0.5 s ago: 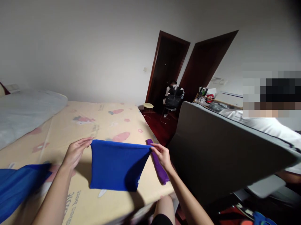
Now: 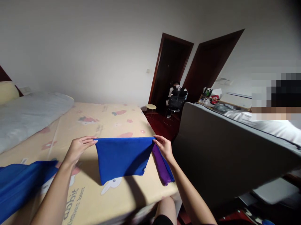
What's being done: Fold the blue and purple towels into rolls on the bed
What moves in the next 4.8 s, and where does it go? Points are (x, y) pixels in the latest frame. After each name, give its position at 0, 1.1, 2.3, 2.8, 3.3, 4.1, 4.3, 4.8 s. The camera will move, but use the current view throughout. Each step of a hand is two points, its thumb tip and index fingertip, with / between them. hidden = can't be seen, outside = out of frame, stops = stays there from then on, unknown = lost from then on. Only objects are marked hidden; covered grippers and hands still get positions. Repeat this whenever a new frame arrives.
blue towel: (123, 158) (118, 147) (120, 174) stops
left hand: (99, 142)/(96, 139) (92, 160)/(89, 162) (102, 202)/(104, 187) (101, 191)/(102, 179) (106, 185)/(107, 174) (117, 172)/(120, 163) (114, 164)/(115, 157) (112, 162)/(113, 154)
right hand: (153, 139)/(153, 137) (146, 149)/(145, 149) (138, 191)/(137, 181) (137, 182)/(138, 173) (134, 177)/(136, 167) (122, 172)/(120, 164) (126, 162)/(126, 155) (129, 159)/(132, 152)

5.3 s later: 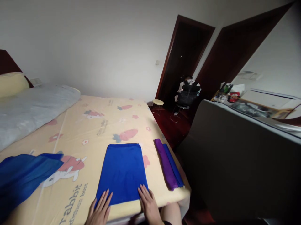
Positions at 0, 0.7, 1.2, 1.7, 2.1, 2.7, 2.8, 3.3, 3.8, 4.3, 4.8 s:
left hand: (108, 207)/(112, 194) (93, 202)/(97, 201) (96, 194)/(98, 191) (106, 192)/(102, 192) (113, 198)/(120, 190) (96, 199)/(103, 191) (96, 198)/(103, 192) (96, 204)/(100, 202) (111, 199)/(117, 190) (111, 200)/(117, 188) (118, 197)/(122, 185)
right hand: (141, 199)/(137, 189) (147, 188)/(146, 188) (149, 184)/(145, 183) (140, 184)/(142, 183) (130, 195)/(126, 188) (149, 189)/(144, 186) (150, 188)/(145, 186) (149, 192)/(147, 189) (139, 192)/(134, 187) (136, 195)/(132, 186) (131, 195)/(129, 184)

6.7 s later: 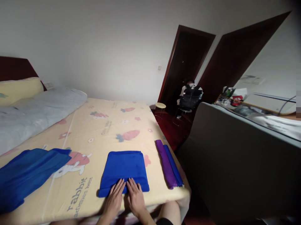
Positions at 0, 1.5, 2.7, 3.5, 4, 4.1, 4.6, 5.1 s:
left hand: (117, 193)/(124, 182) (100, 193)/(106, 189) (120, 187)/(122, 177) (109, 181)/(109, 171) (100, 196)/(109, 187) (100, 195)/(108, 187) (104, 195)/(111, 186) (106, 189)/(109, 179)
right hand: (130, 193)/(128, 181) (148, 189)/(145, 187) (127, 188)/(128, 177) (139, 178)/(140, 169) (149, 194)/(142, 184) (148, 191)/(142, 183) (143, 191)/(138, 182) (139, 185)/(138, 175)

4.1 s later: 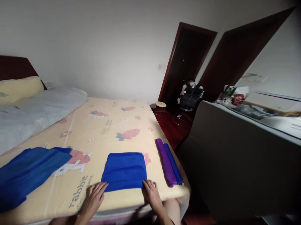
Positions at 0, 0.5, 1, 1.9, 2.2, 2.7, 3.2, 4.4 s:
blue towel: (125, 171) (124, 175) stops
left hand: (100, 192)/(109, 185) (104, 193)/(111, 184) (107, 187)/(109, 177) (122, 181)/(124, 172) (112, 173)/(112, 166) (104, 195)/(111, 186) (104, 192)/(109, 185) (111, 176)/(110, 167)
right hand: (148, 189)/(142, 181) (143, 189)/(138, 180) (139, 183)/(138, 173) (126, 181)/(125, 172) (140, 170)/(140, 163) (146, 191)/(140, 182) (144, 187)/(140, 183) (136, 171)/(137, 164)

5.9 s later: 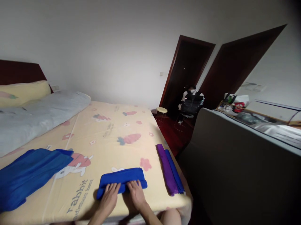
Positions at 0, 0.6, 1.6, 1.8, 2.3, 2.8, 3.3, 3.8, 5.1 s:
blue towel: (122, 181) (122, 182) (122, 179) (122, 183) (121, 182) (120, 182) (122, 177) (121, 177) (147, 175)
left hand: (113, 194)/(119, 185) (114, 191)/(120, 182) (105, 193)/(114, 182) (103, 192)/(113, 183) (119, 187)/(122, 178) (115, 192)/(119, 180) (111, 178)/(113, 170) (114, 184)/(116, 172) (126, 196)/(134, 187)
right hand: (130, 190)/(126, 185) (127, 192)/(126, 180) (142, 186)/(138, 179) (140, 184)/(137, 181) (126, 189)/(126, 178) (122, 197)/(123, 182) (131, 175)/(132, 167) (129, 183)/(129, 171) (154, 155)/(150, 152)

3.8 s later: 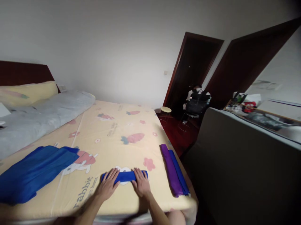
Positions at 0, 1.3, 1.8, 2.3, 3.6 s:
blue towel: (125, 176) (151, 175) (165, 172) (173, 143) (174, 165)
left hand: (118, 182)/(120, 171) (129, 195)/(137, 187) (116, 199)/(121, 188) stops
right hand: (132, 182)/(132, 170) (158, 155)/(155, 152) (172, 162)/(171, 158) (183, 138)/(181, 133) (175, 184)/(183, 174)

